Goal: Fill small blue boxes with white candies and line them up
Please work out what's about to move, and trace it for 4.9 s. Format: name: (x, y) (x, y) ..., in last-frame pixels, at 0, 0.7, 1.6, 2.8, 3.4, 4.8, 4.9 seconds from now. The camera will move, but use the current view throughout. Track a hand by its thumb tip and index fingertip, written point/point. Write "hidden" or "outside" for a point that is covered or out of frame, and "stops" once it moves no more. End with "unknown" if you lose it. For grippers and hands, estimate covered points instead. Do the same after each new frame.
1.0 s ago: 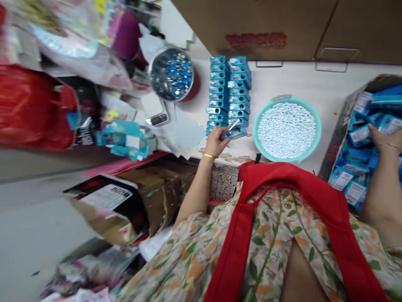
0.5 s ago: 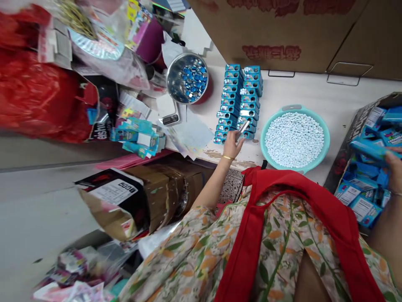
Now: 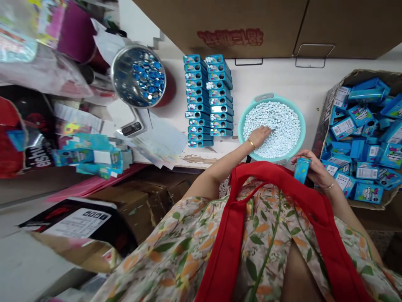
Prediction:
metal scoop: (270, 131) (271, 134) (260, 125) (269, 129) (277, 141) (275, 144) (275, 145)
small blue box: (301, 169) (292, 136) (294, 132) (288, 133) (301, 129) stops
left hand: (265, 134)/(270, 133) (262, 137)/(266, 133) (254, 128)/(258, 129) (257, 132)/(260, 133) (272, 145)/(275, 141) stops
right hand: (308, 163)/(298, 157) (288, 143)/(292, 134) (290, 138)/(296, 130) (286, 140)/(289, 130) (295, 136)/(303, 128) (293, 136)/(301, 126) (292, 136)/(300, 127)

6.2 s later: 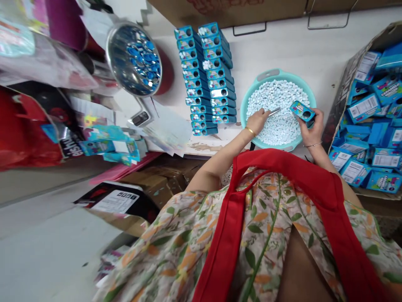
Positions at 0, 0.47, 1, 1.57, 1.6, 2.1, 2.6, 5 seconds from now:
metal scoop: (273, 112) (285, 132) (285, 120) (270, 122) (266, 124) (223, 122) hidden (264, 111)
small blue box: (303, 112) (307, 111) (290, 121) (267, 133) (263, 135) (224, 127) stops
teal basin of white candies: (278, 112) (278, 112) (278, 112) (278, 112) (278, 112) (278, 112) (276, 112) (288, 105)
left hand: (265, 119)/(271, 115) (279, 135)/(282, 128) (274, 121)/(278, 120) (263, 135)/(264, 123) (260, 135)/(260, 126) (222, 132)/(221, 122) (250, 119)/(246, 118) (264, 122)/(264, 117)
right hand: (297, 120)/(307, 110) (301, 120)/(310, 109) (288, 127)/(288, 116) (266, 138)/(269, 122) (264, 139)/(267, 123) (314, 106)/(329, 97) (312, 103)/(313, 109) unknown

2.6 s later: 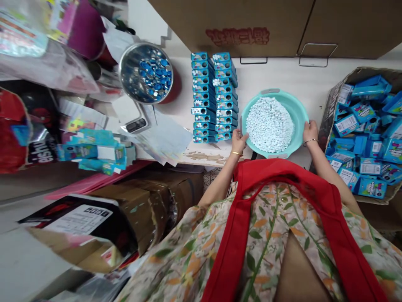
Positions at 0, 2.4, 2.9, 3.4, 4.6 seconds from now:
small blue box: hidden hidden (363, 159) (313, 136) (306, 132)
teal basin of white candies: (275, 123) (286, 118) stops
left hand: (250, 130)/(245, 129) (262, 133)/(262, 129) (260, 132)/(261, 129) (265, 133)/(265, 129) (258, 128)/(261, 125)

